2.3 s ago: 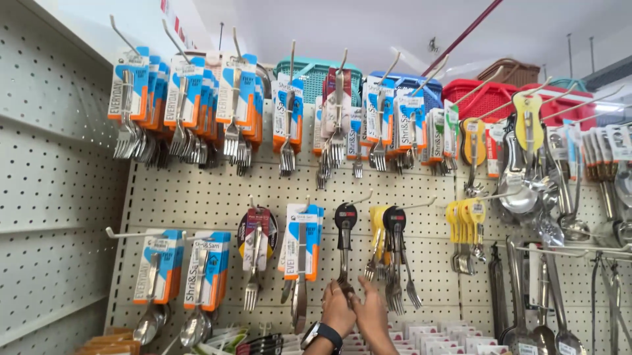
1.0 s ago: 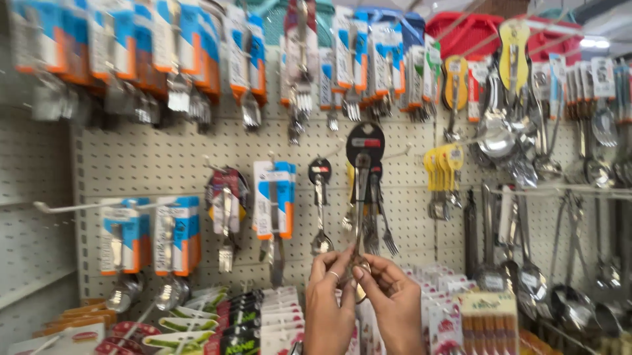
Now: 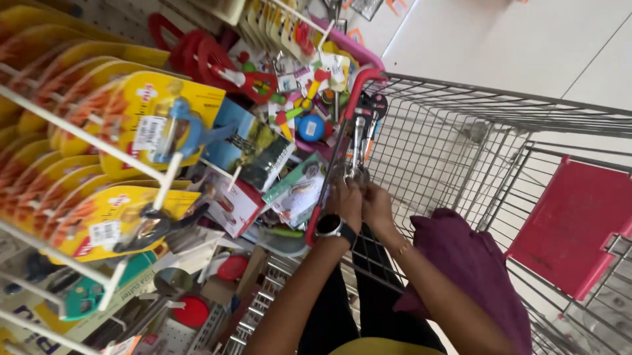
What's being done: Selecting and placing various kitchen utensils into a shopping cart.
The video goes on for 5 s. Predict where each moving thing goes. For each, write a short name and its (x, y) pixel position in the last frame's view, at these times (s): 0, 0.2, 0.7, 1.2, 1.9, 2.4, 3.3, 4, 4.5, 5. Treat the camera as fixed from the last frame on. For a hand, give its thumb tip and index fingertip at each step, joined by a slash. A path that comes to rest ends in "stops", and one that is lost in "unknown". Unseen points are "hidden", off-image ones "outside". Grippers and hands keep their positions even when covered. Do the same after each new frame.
steel spoon pack with black tag: (357, 138) (357, 136) (348, 151) hidden hidden hidden hidden hidden hidden hidden
steel spoon pack with black tag: hidden hidden hidden hidden hidden hidden hidden (267, 130) (361, 137) (362, 127)
left hand: (353, 194)/(348, 180) (354, 184)/(347, 173) (360, 233)/(352, 193) unknown
right hand: (357, 192)/(355, 187) (357, 176)/(351, 176) (355, 186)/(353, 175) unknown

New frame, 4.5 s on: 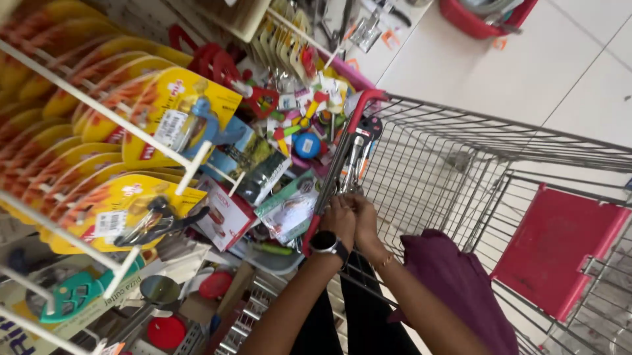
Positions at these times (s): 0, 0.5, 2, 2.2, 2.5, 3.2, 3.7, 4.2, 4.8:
steel spoon pack with black tag: hidden hidden hidden hidden hidden hidden (327, 161) (357, 163) (363, 168)
left hand: (347, 214)/(344, 203) (364, 206)/(355, 187) unknown
right hand: (347, 201)/(342, 196) (349, 192)/(350, 181) unknown

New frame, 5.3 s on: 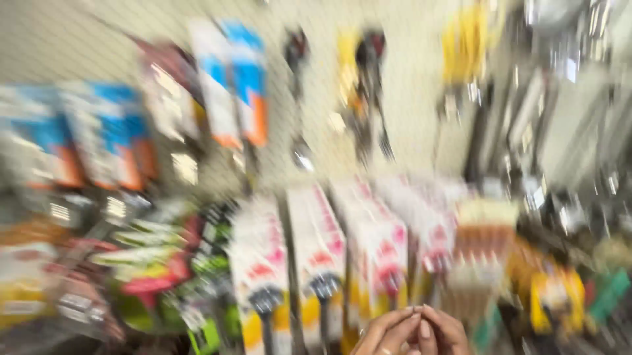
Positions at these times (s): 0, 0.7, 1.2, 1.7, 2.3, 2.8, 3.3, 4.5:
steel spoon pack with black tag: (298, 99) (298, 99) (302, 124) (332, 107) outside outside outside hidden
table knife pack on blue, white and orange card: (237, 104) (237, 104) (237, 104) (237, 104) hidden hidden hidden (236, 135)
left hand: (411, 343)/(417, 321) (301, 162)/(279, 141) (302, 170)/(302, 155) (315, 191)/(321, 143) outside outside outside (245, 211)/(224, 180)
right hand: (428, 320)/(430, 305) (305, 157)/(314, 142) (307, 168)/(307, 162) (332, 172)/(334, 155) outside outside outside (256, 198)/(262, 177)

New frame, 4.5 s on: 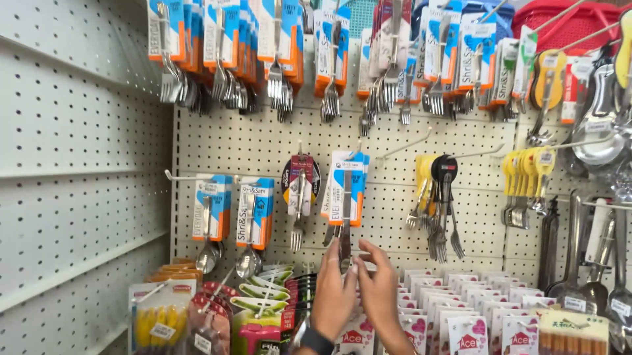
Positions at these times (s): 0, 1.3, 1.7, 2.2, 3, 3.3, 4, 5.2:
table knife pack on blue, white and orange card: (347, 205) (357, 199) (366, 189) (452, 342) outside outside outside hidden
left hand: (352, 267)/(337, 239) (347, 258)/(347, 248) (350, 252)/(353, 239) outside outside outside outside (344, 274)/(329, 246)
right hand: (357, 258)/(362, 242) (357, 268)/(356, 255) (362, 262)/(361, 247) outside unknown

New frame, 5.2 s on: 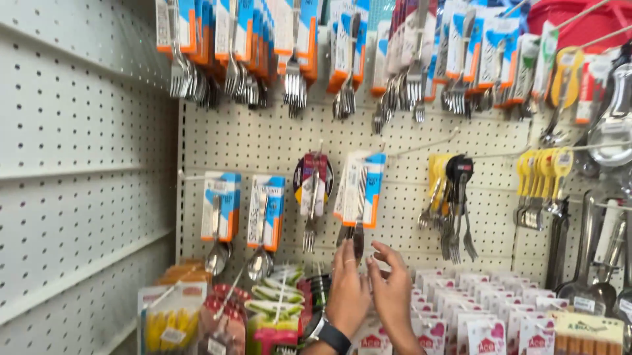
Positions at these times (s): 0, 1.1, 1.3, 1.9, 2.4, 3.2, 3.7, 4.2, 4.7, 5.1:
table knife pack on blue, white and orange card: (361, 202) (373, 203) (381, 201) (408, 213) outside outside outside hidden hidden hidden
table knife pack on blue, white and orange card: hidden (353, 192) (353, 192) (353, 192) (353, 192) (353, 192) (353, 192) (353, 192) (348, 208) (353, 211)
left hand: (366, 269)/(351, 241) (358, 284)/(361, 246) (371, 293)/(371, 252) (430, 328)/(422, 277) outside outside outside outside (346, 264)/(330, 234) (340, 267)/(343, 248)
right hand: (372, 260)/(376, 244) (371, 261)/(368, 252) (382, 268)/(379, 257) (433, 298)/(424, 284) outside outside outside outside (351, 255)/(356, 243) (347, 254)/(349, 243)

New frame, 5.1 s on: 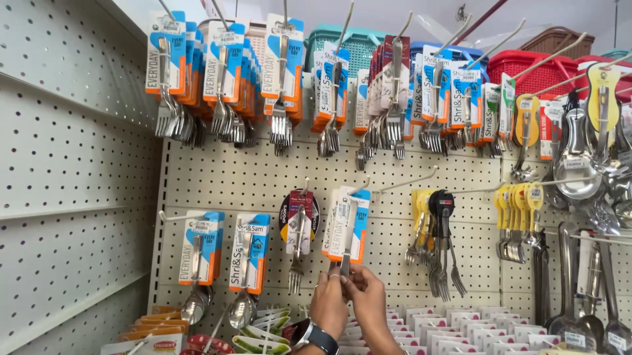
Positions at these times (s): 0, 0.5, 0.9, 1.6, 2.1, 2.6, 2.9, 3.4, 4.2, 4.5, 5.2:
table knife pack on blue, white and orange card: (349, 237) (354, 237) (353, 238) (355, 237) (368, 231) (370, 226) (376, 224) outside hidden hidden hidden
left hand: (339, 293)/(340, 274) (353, 296)/(347, 260) (352, 300)/(351, 266) (358, 303)/(357, 267) (371, 308)/(364, 269) (374, 309)/(363, 265) (377, 321)/(371, 277) unknown
right hand: (344, 279)/(346, 269) (354, 275)/(353, 263) (351, 278)/(350, 267) (359, 283)/(360, 268) (370, 286)/(369, 269) (371, 286)/(367, 268) (378, 300)/(372, 278) outside unknown

